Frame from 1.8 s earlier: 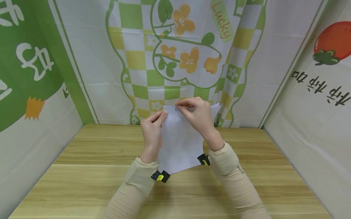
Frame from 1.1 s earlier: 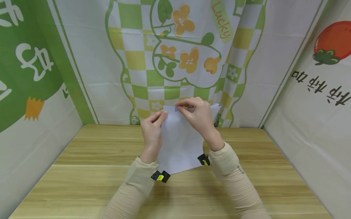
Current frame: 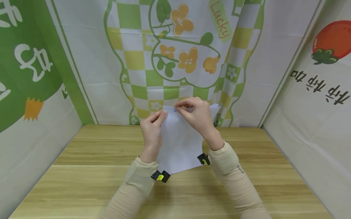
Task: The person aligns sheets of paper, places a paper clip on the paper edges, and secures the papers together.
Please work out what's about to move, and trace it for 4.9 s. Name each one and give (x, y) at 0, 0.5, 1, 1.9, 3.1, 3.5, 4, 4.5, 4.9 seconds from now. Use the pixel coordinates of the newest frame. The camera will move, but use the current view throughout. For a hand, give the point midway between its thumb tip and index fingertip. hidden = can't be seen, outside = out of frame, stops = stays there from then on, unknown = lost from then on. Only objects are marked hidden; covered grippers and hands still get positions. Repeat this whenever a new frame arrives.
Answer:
blue paper clip: (175, 109) (174, 110) (174, 110) (172, 109) (167, 108) (166, 107) stops
left hand: (162, 111) (161, 111) (161, 111) (159, 111) (155, 110) stops
right hand: (172, 107) (171, 108) (171, 108) (177, 107) (193, 105) (198, 104) (205, 104) (207, 110) (205, 117)

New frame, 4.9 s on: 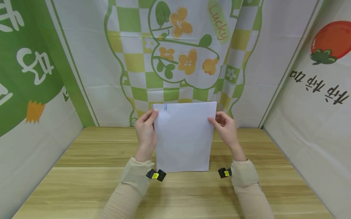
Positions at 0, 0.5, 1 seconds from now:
right hand: (204, 118) (201, 127) (201, 129)

